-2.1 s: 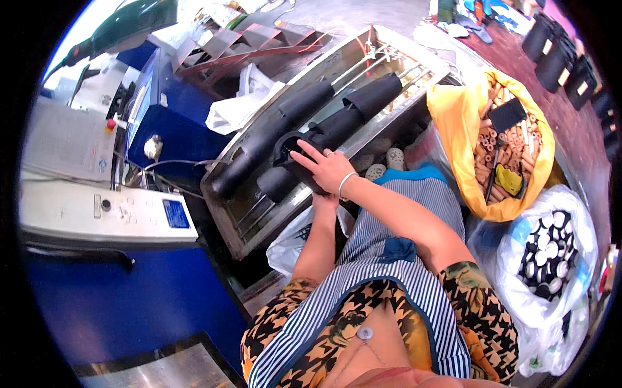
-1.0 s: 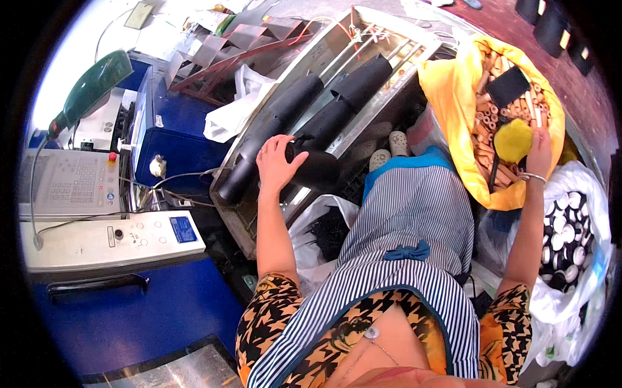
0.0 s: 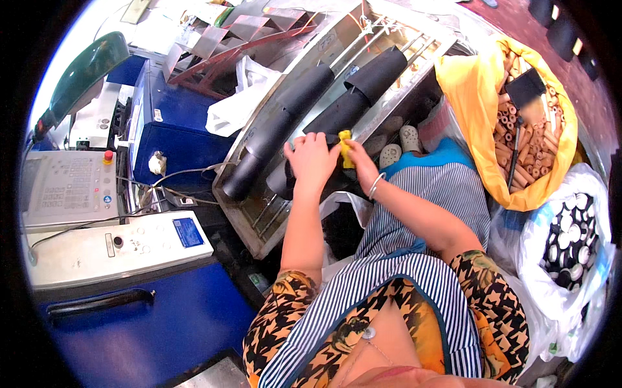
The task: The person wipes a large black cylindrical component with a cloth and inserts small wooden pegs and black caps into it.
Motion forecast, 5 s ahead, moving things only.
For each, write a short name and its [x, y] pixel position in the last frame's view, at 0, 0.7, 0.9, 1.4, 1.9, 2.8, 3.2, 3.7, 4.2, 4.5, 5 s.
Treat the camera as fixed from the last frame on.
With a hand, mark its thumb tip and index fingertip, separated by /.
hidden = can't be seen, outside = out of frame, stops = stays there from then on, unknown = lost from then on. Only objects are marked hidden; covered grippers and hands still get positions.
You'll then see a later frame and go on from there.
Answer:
black plastic jug body: [328, 147] [304, 153] [300, 130] [354, 183] [415, 181] [431, 194] [432, 193] [433, 197] [425, 201] [428, 202] [436, 195]
yellow and gray cloth: [346, 148] [358, 82] [351, 93] [328, 130] [497, 142] [525, 163] stops
left hand: [333, 152]/[318, 141] [344, 223]/[316, 224] [333, 206]/[305, 198] [320, 202]/[332, 188] [330, 167]/[356, 173] [380, 200]/[381, 186] [358, 169]/[382, 185] [365, 173]/[386, 193] [371, 169]/[392, 197] [372, 171]/[393, 198] [375, 169]/[395, 193]
right hand: [343, 154]/[338, 145] [352, 109]/[347, 86] [349, 156]/[328, 143] [376, 96]/[343, 115] [497, 159]/[490, 141] [495, 158]/[494, 155] [508, 155]/[506, 149] [500, 145]/[502, 139] [453, 197]/[453, 175] [447, 197]/[446, 182] [416, 216]/[416, 195]

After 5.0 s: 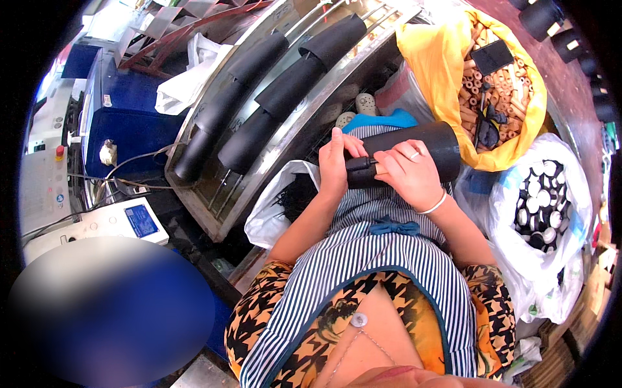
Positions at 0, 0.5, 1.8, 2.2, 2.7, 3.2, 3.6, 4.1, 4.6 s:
black plastic jug body: [400, 155] [408, 157] [414, 158] [408, 153] [409, 153] [409, 154] [406, 153] [407, 155] [411, 152]
wooden peg handle: hidden hidden [382, 151] [376, 137] [375, 138] [373, 138] [369, 137] [370, 142] [376, 133]
white plastic bag of caps: [540, 209] [540, 209] [532, 205] [527, 200] [531, 198] [528, 201] [540, 202] [538, 197] [531, 198]
left hand: [332, 129]/[355, 155] [336, 131]/[354, 161] [376, 160]/[377, 146] [372, 146]/[369, 134] [373, 146]/[370, 133] [372, 148]/[371, 133] [369, 144]/[368, 131] [369, 150]/[368, 136] [372, 140]/[370, 129]
right hand: [380, 178]/[379, 154] [389, 183]/[386, 176] [559, 243]/[569, 248] [548, 245]/[550, 244] [551, 239]/[552, 237] [554, 236]/[556, 238] [528, 203]/[540, 204] [509, 179]/[513, 175] [490, 172]/[497, 164]

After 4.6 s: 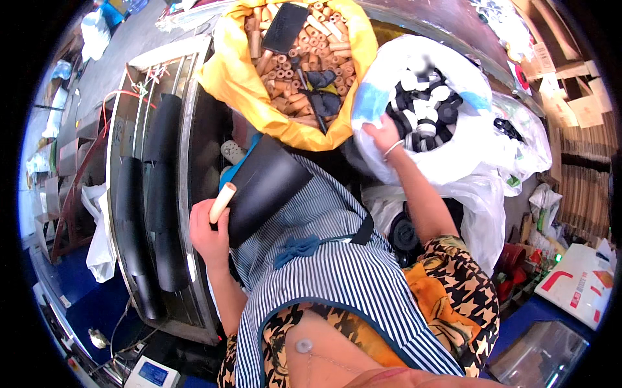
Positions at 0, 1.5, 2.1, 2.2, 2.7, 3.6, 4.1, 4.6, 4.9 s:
black plastic jug body: [262, 188] [179, 204] [183, 216] [181, 214] [176, 219] [262, 209] [257, 201] [255, 226] [248, 214]
wooden peg handle: [222, 202] [187, 243] [200, 252] [197, 251] [197, 251] [224, 235] [217, 215] [197, 242] [181, 220]
black and white cap: hidden [309, 148] [196, 217] [198, 218] [210, 189] hidden hidden hidden hidden
left hand: [224, 209]/[215, 203] [189, 232]/[193, 222] [199, 240]/[206, 225] [199, 239]/[205, 225] [200, 234]/[204, 225] [220, 249]/[208, 239] [213, 239]/[201, 229] [187, 274]/[174, 256] [167, 257]/[164, 233]
right hand: [363, 125]/[365, 112] [320, 161]/[315, 127] [220, 222]/[185, 210] [221, 217]/[194, 226] [209, 241]/[192, 184] [389, 201]/[395, 199] [389, 208]/[394, 195] [331, 218]/[309, 170] [346, 223]/[313, 171]

